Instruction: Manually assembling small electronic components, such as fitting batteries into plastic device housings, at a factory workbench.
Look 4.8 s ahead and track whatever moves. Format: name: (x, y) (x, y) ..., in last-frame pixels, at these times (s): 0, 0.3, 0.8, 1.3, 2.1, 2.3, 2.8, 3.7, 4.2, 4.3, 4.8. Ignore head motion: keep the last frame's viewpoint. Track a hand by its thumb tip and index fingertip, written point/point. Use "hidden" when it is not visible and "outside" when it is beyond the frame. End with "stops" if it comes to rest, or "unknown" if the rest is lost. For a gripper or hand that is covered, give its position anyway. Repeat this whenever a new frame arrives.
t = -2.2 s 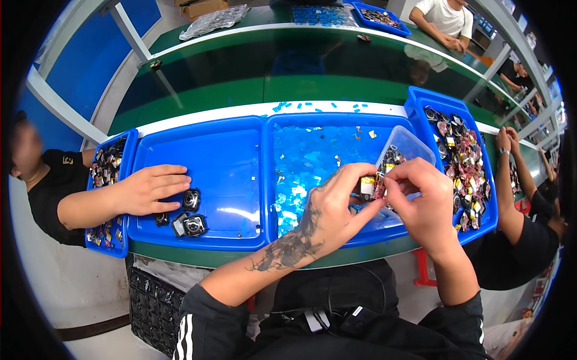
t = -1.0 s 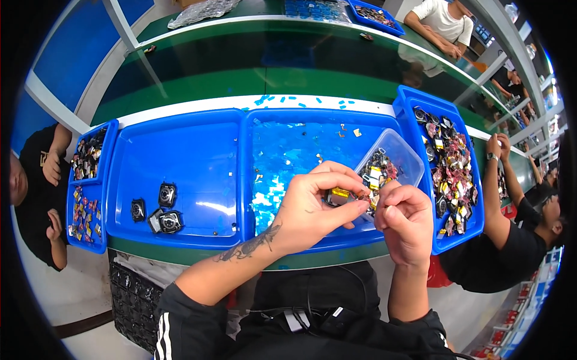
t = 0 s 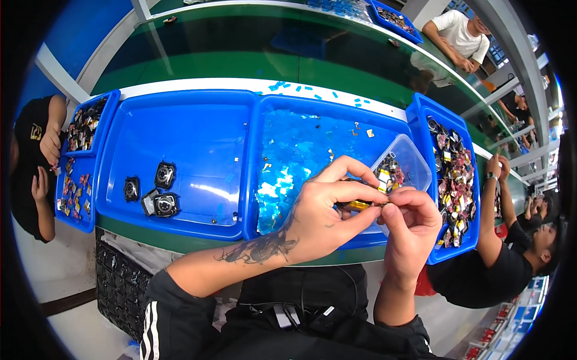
right hand: (383, 208)/(392, 201) (385, 207)/(392, 202) (378, 217)/(393, 210) (381, 218)/(393, 210) (382, 213)/(395, 208) (380, 212)/(393, 208) (382, 212)/(395, 209) (400, 209)/(409, 205) (393, 218)/(409, 208) (390, 218)/(404, 207) (381, 216)/(392, 209)

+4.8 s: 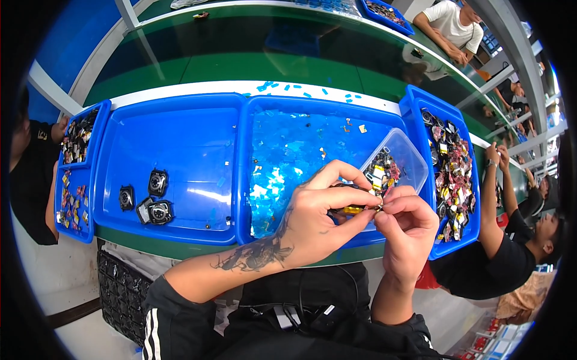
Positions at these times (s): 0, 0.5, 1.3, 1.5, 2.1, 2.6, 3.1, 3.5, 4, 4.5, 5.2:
black watch housing with battery and circuit board: (352, 200) (355, 202) (358, 207) (358, 207) (357, 205) (355, 206) (353, 206) (352, 208) (358, 205) (371, 215) (368, 215)
left hand: (367, 214)/(379, 199) (367, 218)/(382, 204) (370, 228)/(380, 216) (370, 227)/(383, 217) (368, 225)/(379, 212) (368, 223)/(380, 211) (367, 221)/(380, 210) (365, 222)/(380, 212) (365, 225)/(379, 212) (367, 232)/(376, 169) (365, 225)/(370, 177)
right hand: (376, 215)/(387, 207) (378, 218)/(391, 209) (382, 224)/(390, 213) (384, 224)/(392, 213) (379, 225)/(388, 211) (380, 221)/(389, 214) (378, 220)/(390, 210) (378, 223)/(388, 215) (380, 225)/(389, 210) (381, 219)/(388, 205) (374, 209)/(384, 201)

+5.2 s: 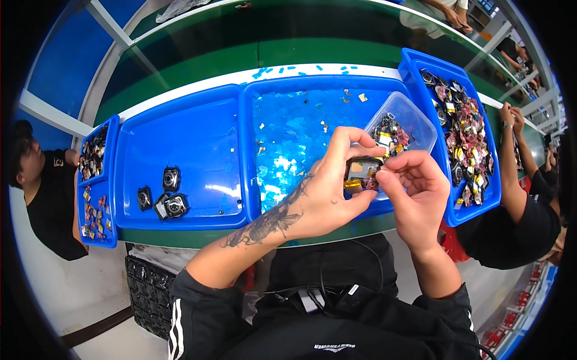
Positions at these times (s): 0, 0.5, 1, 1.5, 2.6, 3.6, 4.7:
black watch housing with battery and circuit board: (363, 175) (361, 172) (320, 13) (432, 10) stops
right hand: (380, 174)/(390, 164) (373, 175)/(381, 142) (333, 43)/(336, 34) (348, 52)/(354, 45) unknown

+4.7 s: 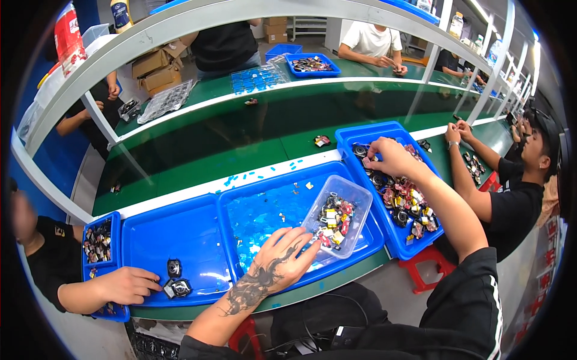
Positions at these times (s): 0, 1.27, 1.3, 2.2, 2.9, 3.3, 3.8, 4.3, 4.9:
black watch housing with battery and circuit board: (371, 162) (376, 130) (374, 138) (276, 221) (276, 223) (281, 227) (285, 223) stops
left hand: (308, 257)/(318, 243) (306, 251)/(310, 229) (306, 248)/(306, 224) (264, 219)/(291, 209) (263, 222)/(288, 207) (267, 230)/(286, 203) (287, 237)/(285, 202) (286, 233)/(283, 201) (284, 233)/(289, 205)
right hand: (368, 167)/(371, 156) (375, 135)/(373, 134) (373, 139)/(370, 139) (298, 236)/(291, 220) (289, 238)/(290, 221) (300, 231)/(302, 218) (303, 234)/(309, 217) (308, 235)/(314, 215) (304, 230)/(306, 222)

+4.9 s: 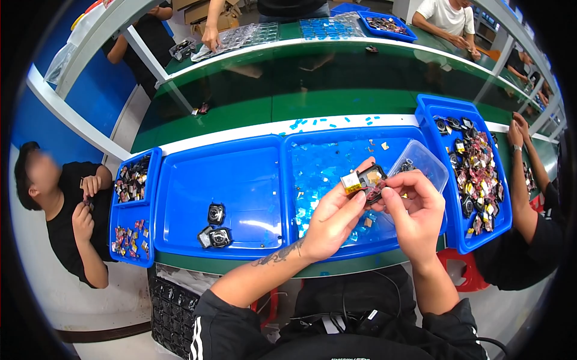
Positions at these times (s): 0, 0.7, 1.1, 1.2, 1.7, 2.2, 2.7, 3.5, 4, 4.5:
black watch housing with battery and circuit board: (368, 183) (366, 180) (365, 178) (364, 177) (365, 180) (371, 185) (369, 184) (369, 199) (368, 202) (370, 204)
left hand: (362, 193)/(369, 163) (369, 196)/(371, 166) (366, 190)/(371, 168) (367, 189)/(373, 170) (368, 189)/(375, 170) (372, 198)/(376, 168) (374, 197)/(377, 167) (378, 210)/(382, 204) (371, 215)/(377, 208) (369, 211)/(374, 208)
right hand: (383, 194)/(386, 186) (379, 189)/(386, 188) (384, 190)/(391, 184) (386, 190)/(392, 179) (386, 189)/(387, 178) (385, 192)/(387, 179) (389, 196)/(396, 183) (390, 199)/(390, 199) (382, 203)/(380, 189) (387, 210)/(385, 199)

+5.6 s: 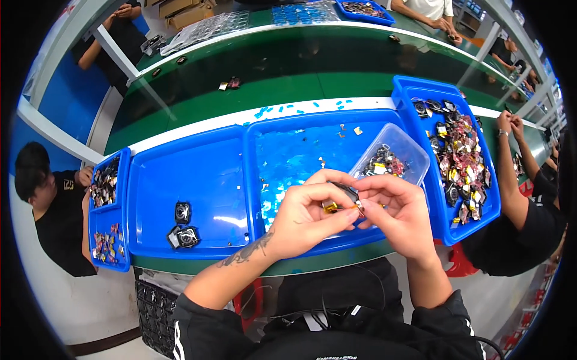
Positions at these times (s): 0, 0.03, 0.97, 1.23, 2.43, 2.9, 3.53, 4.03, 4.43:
black watch housing with battery and circuit board: (343, 199) (342, 200) (336, 177) (343, 173) (345, 174) (345, 173) (332, 180) (329, 180) (333, 171)
left hand: (348, 214)/(352, 210) (349, 216)/(353, 212) (340, 189)/(326, 157) (344, 193)/(337, 163) (328, 184)/(338, 166) (342, 190)/(341, 168) (331, 193)/(327, 184) (331, 187)/(326, 186) (331, 184)/(321, 181)
right hand: (361, 207)/(353, 188) (359, 206)/(351, 187) (356, 192)/(365, 177) (363, 185)/(369, 172) (354, 187)/(366, 179) (358, 181)/(370, 167) (350, 191)/(356, 171) (348, 193)/(354, 175) (347, 188)/(351, 166)

